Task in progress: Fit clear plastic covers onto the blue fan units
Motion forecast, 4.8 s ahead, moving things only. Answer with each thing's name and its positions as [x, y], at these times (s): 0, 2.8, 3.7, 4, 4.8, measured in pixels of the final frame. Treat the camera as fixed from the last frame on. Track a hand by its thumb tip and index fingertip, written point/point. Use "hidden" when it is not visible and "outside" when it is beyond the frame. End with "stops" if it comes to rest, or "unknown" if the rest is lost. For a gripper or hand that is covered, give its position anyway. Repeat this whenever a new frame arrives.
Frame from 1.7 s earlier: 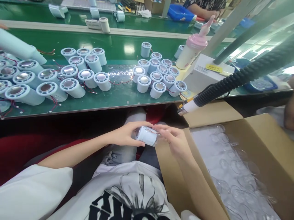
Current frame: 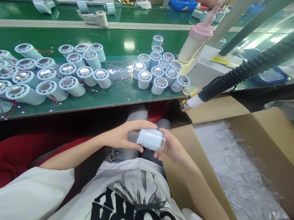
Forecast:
light blue cylindrical fan unit: [150, 139] [132, 37] stops
light blue cylindrical fan unit: [102, 78] [118, 103] [146, 135] [148, 136] [147, 137]
clear plastic cover: [153, 141] [160, 39] stops
clear plastic cover: hidden [179, 142] [153, 139] [152, 136] [150, 137]
left hand: [141, 153]/[158, 128] [118, 88]/[122, 98] [146, 147]/[152, 128] [145, 149]/[154, 126] [143, 151]/[152, 125]
right hand: [164, 128]/[155, 134] [177, 145]/[172, 131] [158, 131]/[158, 140] [160, 136]/[160, 135] [153, 150]/[156, 132]

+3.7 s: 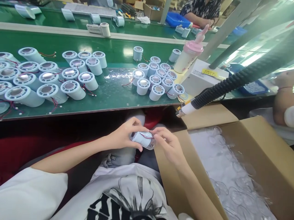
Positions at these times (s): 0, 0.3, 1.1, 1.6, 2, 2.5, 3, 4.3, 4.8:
light blue cylindrical fan unit: [142, 139] [145, 139] [144, 140] [145, 144] [145, 145] [145, 146] [145, 143] hidden [132, 53]
clear plastic cover: [150, 142] [148, 140] [147, 141] [148, 145] [148, 146] [148, 146] [148, 144] hidden [132, 55]
left hand: [143, 151]/[149, 132] [141, 152]/[151, 130] [139, 154]/[149, 129] [137, 158]/[153, 133] [136, 158]/[152, 133] [137, 158]/[153, 134] [138, 154]/[149, 131] unknown
right hand: [154, 135]/[154, 143] [156, 139]/[156, 138] [149, 153]/[152, 136] [153, 150]/[154, 136] [155, 142]/[153, 137] [156, 133]/[145, 145] [155, 143]/[155, 135] unknown

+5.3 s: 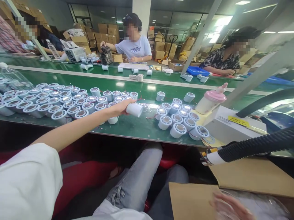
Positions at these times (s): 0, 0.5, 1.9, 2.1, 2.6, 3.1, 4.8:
light blue cylindrical fan unit: [135, 109] [158, 179] [167, 183] [167, 183] [167, 184] [169, 188] [158, 90]
clear plastic cover: [225, 207] [176, 176] [170, 185] [170, 185] [171, 188] [172, 190] [158, 91]
left hand: [136, 101]/[136, 108] [167, 179]/[165, 180] [159, 198]/[173, 171] [158, 198]/[173, 171] [158, 199]/[174, 172] [156, 200]/[177, 178] [156, 94]/[156, 88]
right hand: [184, 188]/[181, 167] [173, 185]/[166, 171] [176, 199]/[176, 179] [177, 193]/[176, 177] [179, 181]/[174, 181] [178, 174]/[166, 196] outside

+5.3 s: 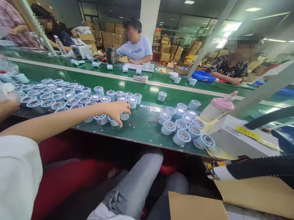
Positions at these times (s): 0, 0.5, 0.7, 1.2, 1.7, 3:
light blue cylindrical fan unit: [124, 114] [137, 109] [148, 163] [162, 178] [168, 180] [166, 192]
clear plastic cover: hidden hidden [172, 180] [169, 188] [170, 183] [170, 195]
left hand: [124, 124]/[130, 114] [140, 114]/[140, 108] [157, 149]/[150, 155] [163, 192]/[166, 172] [164, 195]/[170, 171] [154, 207]/[175, 180]

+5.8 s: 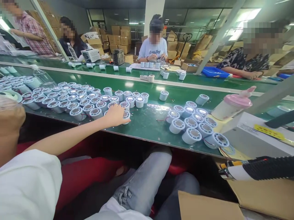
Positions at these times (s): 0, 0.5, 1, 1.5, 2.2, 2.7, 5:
light blue cylindrical fan unit: [125, 117] [160, 181] [172, 175] [175, 178] [176, 184] [175, 187] [168, 92]
clear plastic cover: hidden [180, 175] [178, 184] [176, 180] [178, 187] [179, 191] [167, 93]
left hand: [130, 121]/[121, 116] [164, 172]/[164, 176] [170, 193]/[177, 168] [172, 187]/[179, 167] [166, 199]/[182, 172] [163, 200]/[185, 177] [149, 93]/[145, 91]

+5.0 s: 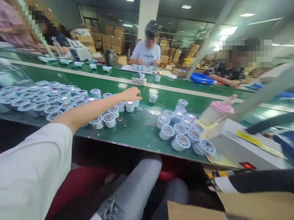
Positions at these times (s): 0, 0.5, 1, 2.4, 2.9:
light blue cylindrical fan unit: [109, 120] [110, 122] [127, 151] [163, 199] [165, 208]
clear plastic cover: hidden hidden [186, 217] [166, 201] [169, 210]
left hand: [141, 99]/[137, 97] [108, 129]/[115, 118] [133, 137]/[132, 144] [159, 213]/[170, 182] outside/[175, 193]

